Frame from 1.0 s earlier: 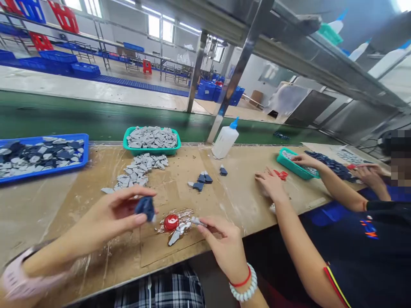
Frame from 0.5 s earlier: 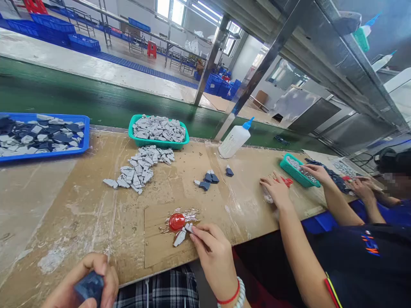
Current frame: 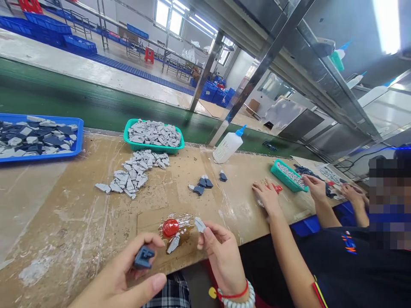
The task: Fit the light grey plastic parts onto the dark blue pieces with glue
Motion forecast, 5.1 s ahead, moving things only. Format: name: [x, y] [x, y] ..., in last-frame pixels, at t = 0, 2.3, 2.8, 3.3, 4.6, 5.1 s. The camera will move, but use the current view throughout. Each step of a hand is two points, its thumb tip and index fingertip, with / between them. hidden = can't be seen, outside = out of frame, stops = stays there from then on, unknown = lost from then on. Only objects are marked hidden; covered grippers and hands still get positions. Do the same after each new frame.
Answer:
dark blue plastic piece: [198, 190] [202, 185] [177, 211] [135, 253] hidden hidden
light grey plastic part: hidden [201, 236] [185, 233] [194, 230] hidden hidden
light grey plastic part: hidden hidden hidden hidden [162, 163] [178, 170]
left hand: [169, 266]/[165, 244] [222, 186]/[213, 183] unknown
right hand: [204, 229]/[199, 224] [200, 244]/[201, 239] [188, 241]/[182, 239] [197, 234]/[194, 229] [159, 161]/[162, 159] [176, 172]/[177, 172]

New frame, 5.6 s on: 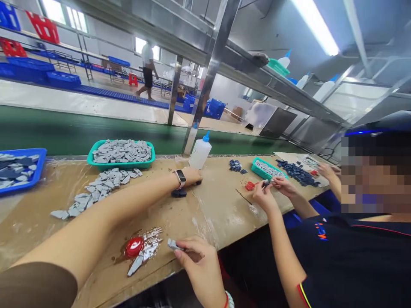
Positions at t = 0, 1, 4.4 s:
dark blue plastic piece: [176, 208] [92, 297] hidden
light grey plastic part: [173, 244] [147, 254] hidden
right hand: [174, 251]/[171, 247] [148, 259]/[147, 253] [153, 256]/[151, 252]

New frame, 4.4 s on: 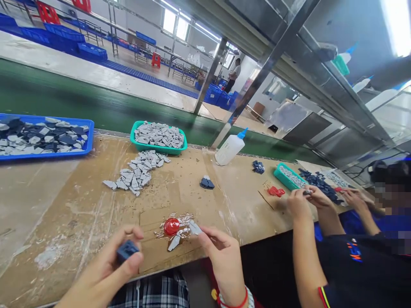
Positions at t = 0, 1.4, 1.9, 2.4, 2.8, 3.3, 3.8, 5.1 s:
dark blue plastic piece: [204, 182] [204, 182] [204, 182] [204, 182] [205, 180] [169, 169] [106, 247] [135, 229]
light grey plastic part: hidden [161, 159] [182, 172] [218, 229] [188, 222] [173, 222] [169, 225] [182, 228]
right hand: [198, 233]/[194, 229] [162, 158]/[164, 156] [182, 171]/[179, 170] [215, 233]/[209, 222] [194, 230]/[189, 227] [178, 232]/[168, 232] [173, 234]/[168, 230] [189, 235]/[183, 234]

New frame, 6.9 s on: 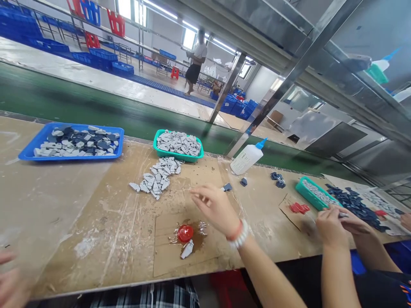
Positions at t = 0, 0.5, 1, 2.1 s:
dark blue plastic piece: [227, 187] [227, 187] [227, 187] [127, 230]
light grey plastic part: hidden [182, 169] [211, 229] [201, 243]
right hand: [193, 197]/[187, 194] [193, 155]/[187, 164] [213, 235]/[210, 230] [203, 254]/[198, 254]

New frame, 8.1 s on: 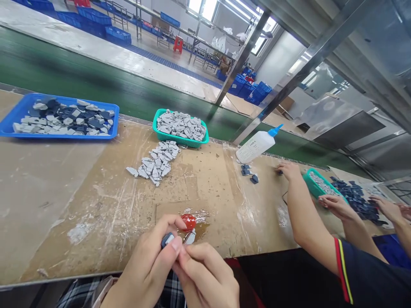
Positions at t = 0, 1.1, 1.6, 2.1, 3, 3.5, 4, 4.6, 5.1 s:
pile of light grey plastic parts: [156, 163] [156, 163] [156, 163] [153, 159] [178, 166] [189, 155] stops
dark blue plastic piece: [245, 172] [245, 172] [245, 172] [245, 172] [245, 172] [249, 167] [240, 171] [235, 161] [159, 238]
light grey plastic part: hidden hidden hidden hidden [209, 169] [244, 231] [236, 240] [200, 228] [217, 225]
right hand: [177, 259]/[167, 259] [175, 192]/[168, 187] [175, 152]/[179, 149] [174, 152]/[175, 148] [208, 172]/[206, 163] [267, 203]/[263, 195] [234, 251]/[235, 242] [203, 237]/[196, 232] [222, 231]/[217, 224]

